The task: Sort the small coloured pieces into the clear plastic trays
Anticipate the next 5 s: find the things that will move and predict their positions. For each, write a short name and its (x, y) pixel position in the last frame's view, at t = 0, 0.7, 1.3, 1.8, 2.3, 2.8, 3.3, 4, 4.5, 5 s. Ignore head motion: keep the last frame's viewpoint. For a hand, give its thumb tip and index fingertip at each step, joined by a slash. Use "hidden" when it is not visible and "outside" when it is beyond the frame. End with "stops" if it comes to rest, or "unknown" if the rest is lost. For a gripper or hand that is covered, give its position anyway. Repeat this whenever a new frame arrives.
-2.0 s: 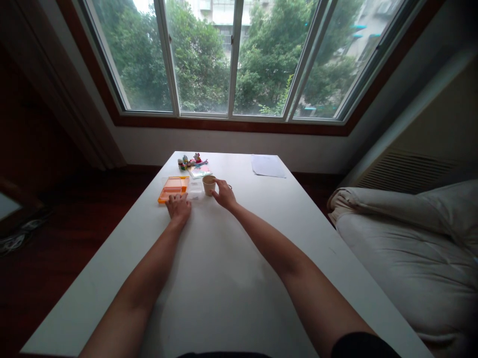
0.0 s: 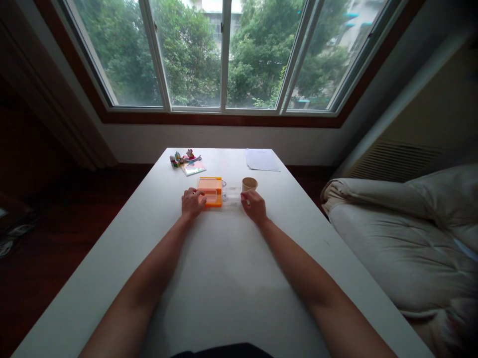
clear plastic tray: (208, 190) (198, 187) (183, 188) stops
clear plastic tray: (233, 195) (232, 194) (233, 193) (243, 185) (264, 192) (266, 191) (271, 179) hidden hidden hidden
left hand: (205, 198)/(204, 196) (194, 190)/(196, 189) (186, 196)/(189, 195) (214, 203)/(218, 202) (222, 213)/(226, 207) (224, 212)/(229, 209) (232, 223)/(237, 224) (211, 200)/(212, 200) (195, 194)/(196, 191) (202, 197)/(198, 192)
right hand: (244, 197)/(241, 196) (237, 202)/(234, 202) (237, 202)/(236, 201) (246, 193)/(243, 192) (271, 197)/(268, 196) (264, 197)/(263, 196) (271, 187)/(267, 184) (235, 200)/(230, 199) (239, 199)/(234, 197) (251, 192)/(254, 181)

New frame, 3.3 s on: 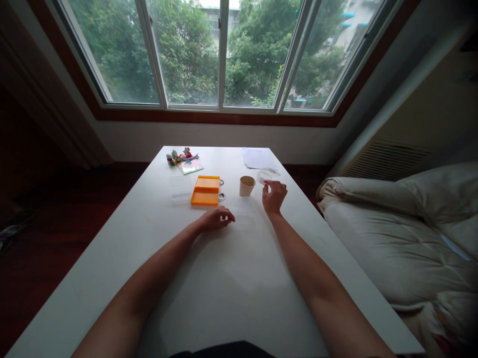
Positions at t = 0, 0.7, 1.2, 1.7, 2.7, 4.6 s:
left hand: (229, 222)/(234, 223) (208, 199)/(209, 199) (192, 193)/(193, 190) (199, 195)/(195, 191) (203, 201)/(199, 199) (201, 196)/(201, 193)
right hand: (268, 186)/(264, 182) (233, 198)/(227, 197) (237, 197)/(232, 196) (249, 191)/(252, 180) (249, 191)/(251, 187) unknown

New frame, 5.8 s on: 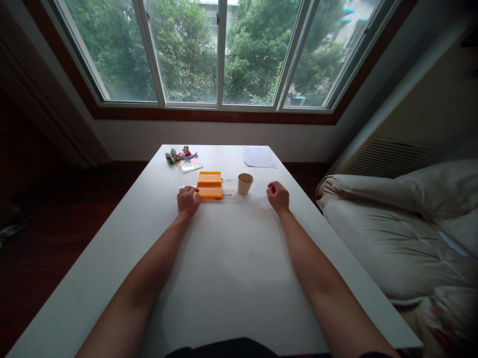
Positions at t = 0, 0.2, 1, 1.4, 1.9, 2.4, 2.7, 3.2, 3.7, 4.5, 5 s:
brown paper cup: (245, 184) (245, 184) (245, 184) (245, 184) (245, 184) (246, 184) (247, 180) (222, 203) (220, 203) (218, 209) (216, 208)
left hand: (199, 194)/(200, 192) (198, 194)/(198, 192) (197, 195)/(198, 190) (198, 195)/(200, 191) (200, 196)/(201, 192) (200, 196)/(201, 193) (199, 194)/(201, 192) (205, 198)/(206, 199) (204, 196)/(209, 197) (205, 189)/(216, 196) (205, 190)/(217, 199)
right hand: (271, 189)/(268, 187) (263, 193)/(261, 192) (258, 193)/(256, 189) (259, 194)/(256, 192) (259, 190)/(256, 186) (250, 188)/(251, 185) (250, 185)/(253, 183) (222, 209)/(226, 194) (219, 214)/(221, 193) (220, 219)/(213, 203) (222, 212)/(212, 203)

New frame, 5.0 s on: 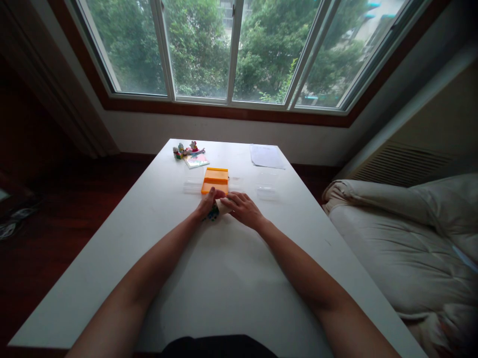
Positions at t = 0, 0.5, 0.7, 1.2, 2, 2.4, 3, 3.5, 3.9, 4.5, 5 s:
brown paper cup: (223, 206) (225, 204) (225, 204) (232, 203) (238, 207) (243, 207) (257, 188) (254, 184) stops
pile of small coloured pieces: (214, 213) (215, 212) (216, 212) (217, 212) (221, 214) (225, 215) stops
right hand: (229, 210)/(220, 201) (231, 209)/(222, 198) (231, 209)/(223, 198) (234, 211)/(229, 195) (242, 215)/(234, 200) (247, 214)/(240, 201) (255, 198)/(256, 183) (249, 191)/(257, 180) (249, 191)/(259, 181) (260, 191)/(259, 193) (246, 200)/(246, 202)

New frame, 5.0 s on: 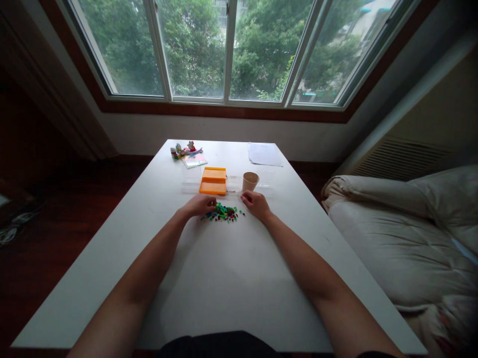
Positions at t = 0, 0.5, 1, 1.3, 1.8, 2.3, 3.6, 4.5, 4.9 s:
left hand: (216, 209)/(214, 209) (216, 202)/(218, 201) (221, 204)/(222, 203) (217, 200)/(220, 200) (217, 200)/(223, 199) (213, 200)/(216, 200) (213, 206)/(217, 201) (205, 191)/(204, 187) (206, 191)/(204, 189)
right hand: (243, 197)/(243, 200) (239, 203)/(239, 204) (238, 203)/(237, 205) (238, 203)/(237, 204) (237, 203)/(236, 204) (224, 215)/(218, 207) (221, 218)/(217, 204) (248, 186)/(255, 181) (248, 185)/(254, 180)

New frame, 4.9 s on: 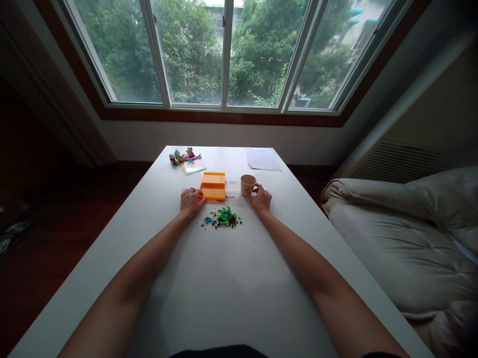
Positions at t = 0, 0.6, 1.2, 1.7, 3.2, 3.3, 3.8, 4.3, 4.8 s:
left hand: (205, 198)/(203, 196) (206, 197)/(204, 195) (206, 197)/(203, 197) (204, 198)/(204, 198) (206, 207)/(208, 202) (211, 216)/(213, 207) (221, 224)/(222, 208) (221, 217)/(223, 208) (220, 220)/(221, 207)
right hand: (248, 191)/(254, 186) (251, 193)/(257, 185) (251, 193)/(256, 187) (252, 193)/(256, 187) (235, 221)/(231, 209) (234, 229)/(230, 209) (224, 227)/(222, 207) (225, 220)/(221, 205) (227, 217)/(224, 205)

